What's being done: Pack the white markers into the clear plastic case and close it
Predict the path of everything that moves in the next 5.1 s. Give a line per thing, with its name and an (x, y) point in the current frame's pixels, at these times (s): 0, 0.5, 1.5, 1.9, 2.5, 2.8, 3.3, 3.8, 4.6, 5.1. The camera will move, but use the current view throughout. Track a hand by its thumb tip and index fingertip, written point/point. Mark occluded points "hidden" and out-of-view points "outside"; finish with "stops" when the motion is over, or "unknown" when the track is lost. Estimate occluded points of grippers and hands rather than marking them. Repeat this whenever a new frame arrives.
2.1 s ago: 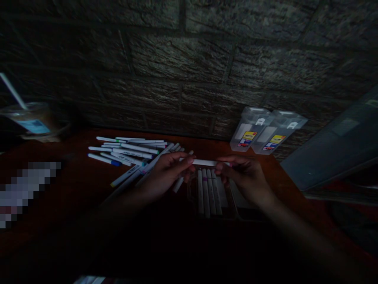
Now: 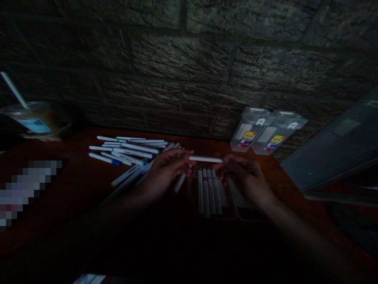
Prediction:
white marker with white cap: (206, 159) (207, 163) (202, 159) (205, 159) (210, 171) (211, 175) (205, 159) (206, 155) (214, 168) (211, 175)
left hand: (191, 155)/(193, 154) (196, 161)/(199, 160) (193, 155)/(194, 158) (188, 153)/(194, 154) (202, 173)/(203, 169) (205, 178)/(206, 174) (194, 158)/(196, 155) (186, 150)/(192, 151) (196, 165)/(203, 164) (206, 179)/(207, 175)
right hand: (224, 158)/(218, 159) (215, 166)/(214, 162) (221, 160)/(217, 159) (223, 158)/(219, 156) (210, 175)/(211, 172) (207, 180)/(209, 177) (219, 164)/(218, 160) (227, 156)/(221, 152) (212, 172)/(219, 169) (208, 179)/(214, 178)

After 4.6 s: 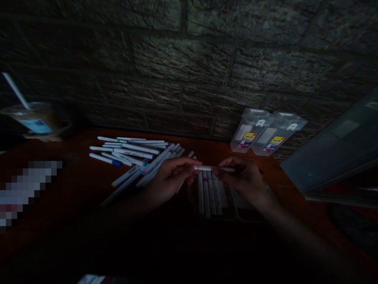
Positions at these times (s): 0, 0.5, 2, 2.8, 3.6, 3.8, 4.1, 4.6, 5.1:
white marker with white cap: (214, 169) (211, 176) (206, 161) (211, 175) (205, 158) (204, 160) (202, 164) (207, 172) (220, 184)
left hand: (197, 166)/(203, 165) (206, 180)/(207, 176) (186, 154)/(188, 153) (205, 178)/(205, 174) (185, 150)/(185, 147) (185, 151)/(186, 147) (188, 153)/(188, 147) (195, 160)/(197, 149) (203, 180)/(208, 154)
right hand: (212, 173)/(219, 170) (208, 180)/(214, 179) (218, 162)/(215, 161) (208, 179)/(211, 175) (218, 170)/(213, 163) (217, 170)/(213, 164) (213, 171)/(210, 168) (209, 177)/(207, 174) (212, 176)/(207, 157)

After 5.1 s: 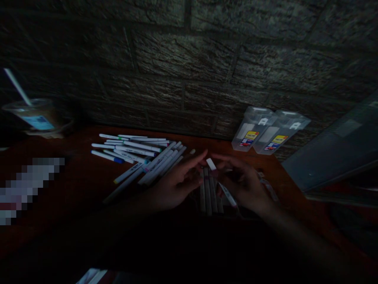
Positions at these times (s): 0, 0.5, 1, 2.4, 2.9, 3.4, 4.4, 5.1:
white marker with white cap: (221, 183) (233, 178) (224, 192) (221, 186) (224, 193) stops
white marker with blue cap: (108, 156) (108, 156) (108, 156) (108, 156) (108, 156) (105, 151) (99, 139) (205, 163)
left hand: (205, 179)/(210, 153) (197, 170)/(202, 159) (212, 207)/(218, 207) (230, 230)/(230, 214) (196, 160)/(203, 160) unknown
right hand: (213, 175)/(209, 156) (228, 153)/(228, 152) (221, 167)/(220, 165) (223, 168)/(220, 170) (226, 164)/(221, 167) (227, 162)/(222, 164) (226, 163)/(220, 164) (212, 172)/(207, 175)

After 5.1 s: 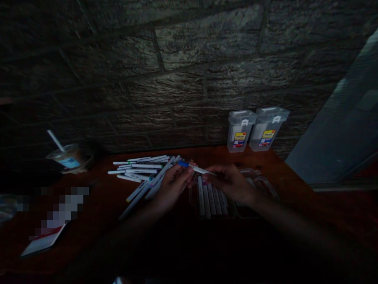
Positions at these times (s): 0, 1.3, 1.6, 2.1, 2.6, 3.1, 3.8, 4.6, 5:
white marker with blue cap: (198, 170) (194, 168) (194, 169) (197, 165) (201, 165) (201, 168) (198, 179) (192, 181) (187, 171)
left hand: (193, 166)/(195, 165) (184, 169)/(192, 167) (185, 169)/(193, 170) (187, 172)/(194, 165) (190, 171)/(194, 165) (188, 169)/(193, 168) (199, 184)/(200, 181) (197, 181)/(196, 182) (187, 169)/(188, 173)
right hand: (204, 176)/(201, 180) (210, 166)/(212, 164) (210, 165)/(211, 165) (212, 163)/(212, 162) (211, 164)/(212, 162) (209, 168)/(211, 167) (203, 184)/(204, 183) (201, 185)/(203, 182) (206, 172)/(208, 174)

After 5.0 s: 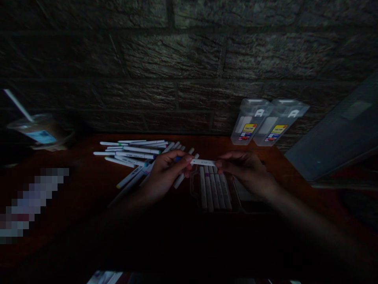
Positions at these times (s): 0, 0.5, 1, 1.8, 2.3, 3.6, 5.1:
white marker with blue cap: (200, 162) (198, 159) (205, 158) (205, 162) (208, 172) (209, 155) (206, 155)
left hand: (192, 158)/(191, 163) (187, 151)/(190, 154) (186, 152)/(193, 154) (195, 161)/(199, 161) (206, 177)/(205, 177) (189, 153)/(196, 152) (185, 153)/(193, 152)
right hand: (216, 163)/(216, 165) (220, 163)/(211, 157) (219, 157)/(219, 162) (219, 159)/(218, 159) (206, 178)/(209, 175) (224, 153)/(222, 152) (223, 152)/(220, 151)

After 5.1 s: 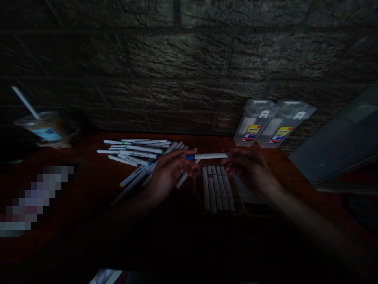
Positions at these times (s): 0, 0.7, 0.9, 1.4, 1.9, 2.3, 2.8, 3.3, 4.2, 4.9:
white marker with blue cap: (210, 156) (210, 170) (211, 174) (205, 162) (209, 156) (206, 167) (222, 171) (240, 163) (233, 187) (232, 186)
left hand: (189, 153)/(197, 153) (206, 172)/(204, 171) (210, 177)/(204, 178) (200, 161)/(197, 162) (189, 154)/(194, 153) (200, 164)/(200, 163) (208, 179)/(207, 165) (206, 186)/(211, 185) (241, 217)/(240, 214) (241, 214)/(240, 213)
right hand: (228, 153)/(225, 153) (213, 173)/(212, 168) (210, 178)/(211, 173) (224, 156)/(222, 160) (225, 157)/(221, 153) (215, 174)/(212, 169) (217, 172)/(215, 168) (233, 153)/(232, 134) (224, 167)/(224, 171) (226, 173)/(229, 172)

